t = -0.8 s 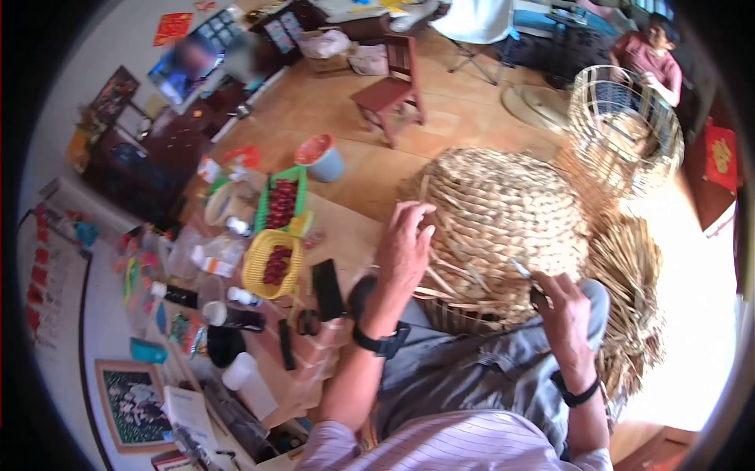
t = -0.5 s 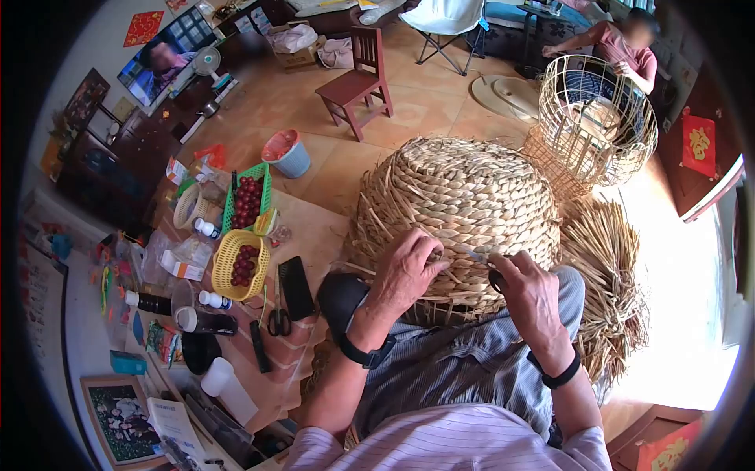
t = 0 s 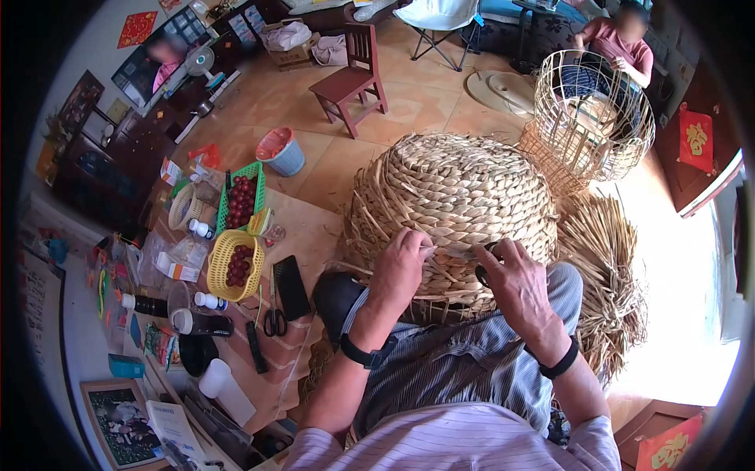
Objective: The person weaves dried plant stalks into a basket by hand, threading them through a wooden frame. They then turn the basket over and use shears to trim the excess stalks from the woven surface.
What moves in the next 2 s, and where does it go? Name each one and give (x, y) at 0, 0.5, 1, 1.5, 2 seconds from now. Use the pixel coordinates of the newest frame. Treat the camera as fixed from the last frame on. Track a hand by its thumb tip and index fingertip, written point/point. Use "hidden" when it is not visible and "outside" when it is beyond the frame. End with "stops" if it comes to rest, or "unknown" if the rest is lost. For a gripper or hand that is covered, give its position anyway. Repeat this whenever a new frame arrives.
black-handled shears: (475, 259) (465, 249) (466, 265) (450, 250) (443, 243)
left hand: (430, 250)/(425, 240) (428, 250)/(425, 246) (408, 230)/(412, 215) (408, 230)/(410, 225) (408, 227)/(410, 225)
right hand: (495, 273)/(481, 248) (480, 270)/(469, 246) (478, 272)/(472, 256) (468, 260)/(464, 245) (458, 261)/(451, 248)

